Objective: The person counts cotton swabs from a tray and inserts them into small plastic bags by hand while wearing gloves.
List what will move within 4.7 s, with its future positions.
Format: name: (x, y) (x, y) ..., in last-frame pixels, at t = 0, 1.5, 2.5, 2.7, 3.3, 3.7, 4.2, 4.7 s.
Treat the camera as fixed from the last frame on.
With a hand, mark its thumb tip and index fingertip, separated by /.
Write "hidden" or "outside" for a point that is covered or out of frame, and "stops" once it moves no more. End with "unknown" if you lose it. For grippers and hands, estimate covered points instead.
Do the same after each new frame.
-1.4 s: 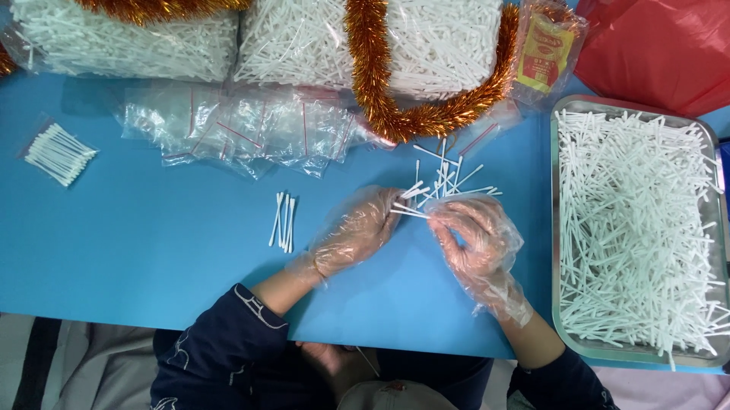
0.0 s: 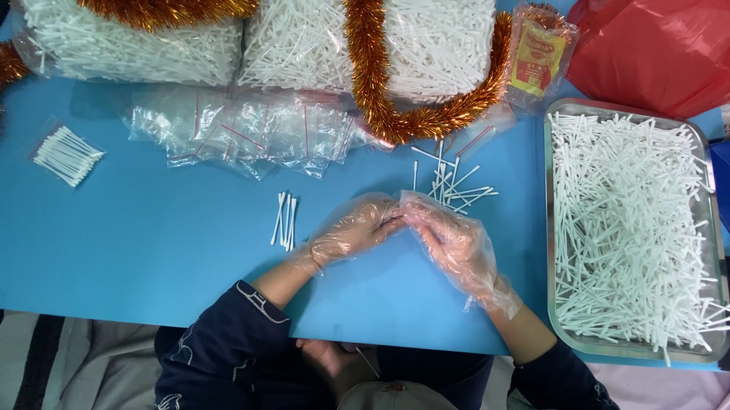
small bunch of cotton swabs: hidden (290, 233) (289, 228) (292, 227) (301, 221) stops
left hand: (406, 218)/(405, 227) (271, 244)/(253, 205) (278, 259)/(267, 203) (282, 259)/(267, 203) (393, 245)/(387, 181) (435, 217)/(417, 166) (436, 208)/(432, 211) (450, 212)/(436, 208)
right hand: (407, 222)/(406, 209) (291, 208)/(285, 204) (285, 237)/(266, 201) (290, 236)/(274, 202) (433, 204)/(443, 169) (433, 188)/(467, 160) (437, 187)/(456, 185) (442, 187)/(456, 190)

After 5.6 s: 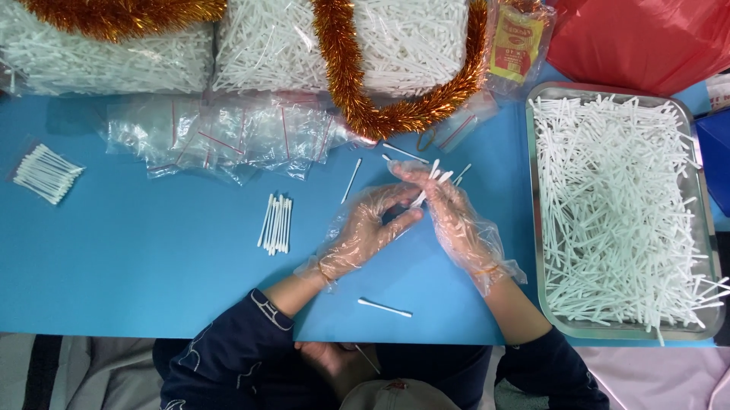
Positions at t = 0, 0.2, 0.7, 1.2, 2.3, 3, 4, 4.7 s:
handful of cotton swabs: (430, 184) (419, 189) (390, 165) (385, 162) (421, 201) (420, 213) (405, 190) (417, 211)
single cotton swab: (386, 307) (386, 307) (386, 307) (374, 294) hidden hidden hidden hidden
left hand: (421, 213)/(417, 196) (412, 213)/(410, 205) (399, 182)/(400, 185) (391, 180)/(396, 178) (410, 213)/(420, 216) (417, 236)/(415, 237) (400, 202)/(409, 210) (408, 221)/(416, 218)
right hand: (426, 180)/(399, 178) (403, 191)/(388, 201) (403, 220)/(424, 185) (382, 306)/(386, 288) (406, 205)/(413, 178) (427, 215)/(422, 178) (441, 203)/(442, 196) (408, 219)/(413, 194)

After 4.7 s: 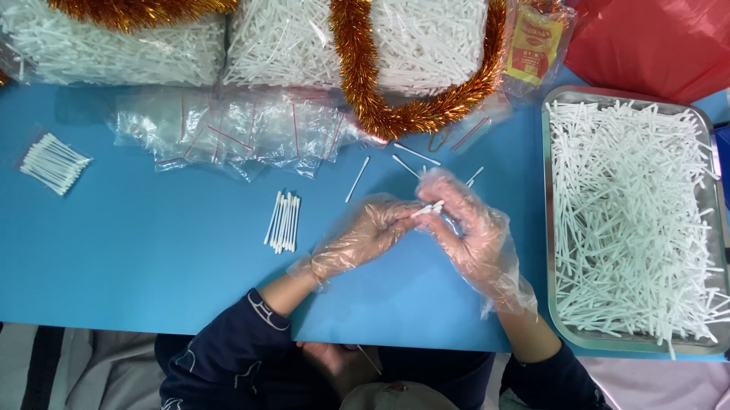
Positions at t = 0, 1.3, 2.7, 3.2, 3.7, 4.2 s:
handful of cotton swabs: (428, 210) hidden hidden (294, 218) stops
single cotton swab: (358, 179) (358, 179) (358, 179) (373, 173) (389, 166) hidden
handful of cotton swabs: (445, 201) (445, 201) hidden (429, 182) (420, 187) (416, 187)
left hand: (419, 220)/(427, 216) (323, 275)/(342, 248) (331, 229)/(327, 185) (354, 161)/(362, 181) (373, 163)/(375, 179) (393, 169)/(390, 180)
right hand: (420, 218)/(426, 192) (328, 291)/(298, 288) (359, 200)/(355, 190) (423, 192)/(438, 190) (423, 198)/(429, 196) (425, 199)/(424, 198)

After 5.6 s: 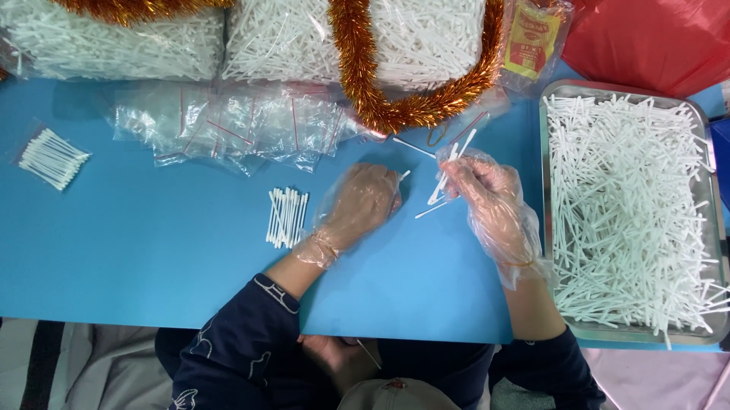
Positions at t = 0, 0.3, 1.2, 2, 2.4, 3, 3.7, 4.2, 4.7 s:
handful of cotton swabs: (449, 167) (443, 170) (421, 186) (417, 184) (415, 191) (410, 189) (398, 186) (376, 161) (390, 173)
left hand: (405, 189)/(387, 193) (403, 181)/(405, 206) (416, 207)/(422, 202) (411, 198)/(413, 227) (413, 200)/(421, 219) (410, 207)/(417, 213) (400, 197)/(407, 201) (384, 166)/(400, 187) (400, 175)/(415, 188)
right hand: (444, 161)/(444, 191) (438, 168)/(438, 179) (414, 194)/(420, 195) (408, 201)/(418, 192) (407, 205)/(411, 197) (413, 207)/(409, 197) (407, 206)/(406, 199) (448, 182)/(455, 184) (396, 209)/(407, 205)

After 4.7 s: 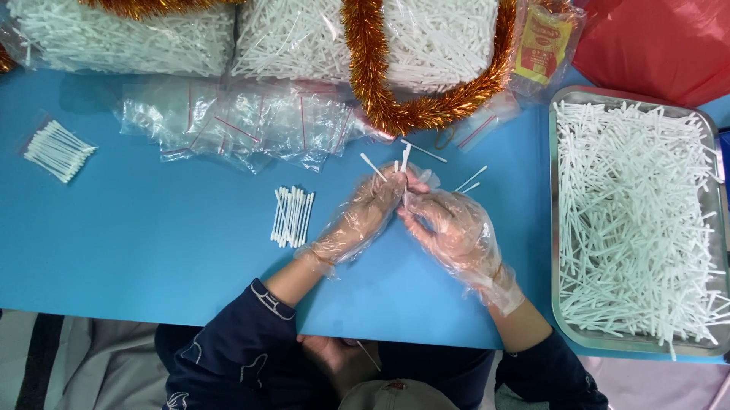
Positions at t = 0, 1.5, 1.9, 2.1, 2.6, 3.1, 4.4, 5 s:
handful of cotton swabs: (396, 171) (397, 180) (386, 169) (397, 178) (393, 186) hidden (319, 214) (319, 214)
small clear zip bag: hidden hidden hidden hidden hidden hidden (230, 141) (226, 118)
left hand: (406, 173)/(420, 187) (397, 173)/(416, 198) (397, 164)/(427, 177) (378, 180)/(403, 175) (406, 213)/(413, 203) (384, 232)/(377, 240) (229, 172)/(215, 141) (227, 126)/(221, 106)
right hand: (401, 207)/(412, 204) (450, 188)/(454, 182) (401, 217)/(404, 204) (430, 205)/(431, 192) (405, 211)/(386, 191) (379, 234)/(376, 231) (266, 164)/(262, 146) (244, 136)/(236, 123)

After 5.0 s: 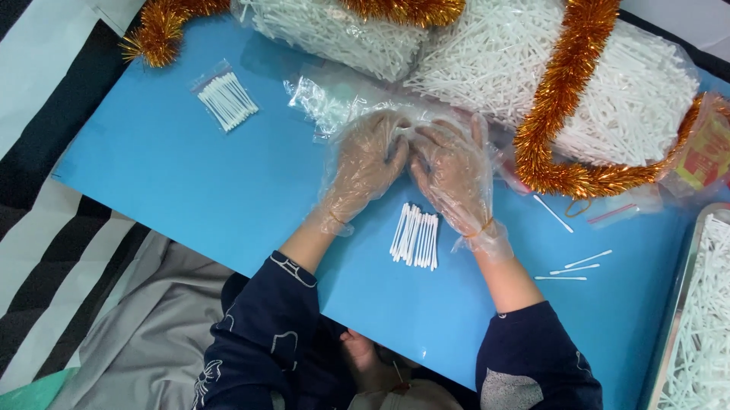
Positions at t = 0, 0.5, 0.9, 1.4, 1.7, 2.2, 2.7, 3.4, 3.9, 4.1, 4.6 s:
small clear zip bag: (407, 133) (402, 138) (430, 143) (433, 191) (446, 214) (455, 235) (457, 241) (466, 244) (471, 247) (475, 246) (488, 240)
left hand: (404, 140)/(407, 121) (394, 140)/(389, 113) (425, 154)/(397, 95) (451, 213)/(452, 142) (457, 241)/(475, 169) (462, 267)/(487, 196) (463, 268)/(496, 205) (469, 270)/(503, 217) (470, 275)/(506, 224) (473, 273)/(510, 231) (476, 264)/(483, 237)
right hand: (411, 153)/(410, 139) (410, 152)/(413, 135) (451, 129)/(441, 119) (462, 203)/(441, 193) (485, 224)/(464, 223) (482, 242)/(469, 246) (484, 241)/(469, 242) (491, 239)/(480, 246) (492, 245)/(488, 257) (496, 245)/(495, 255) (483, 246)/(482, 254)

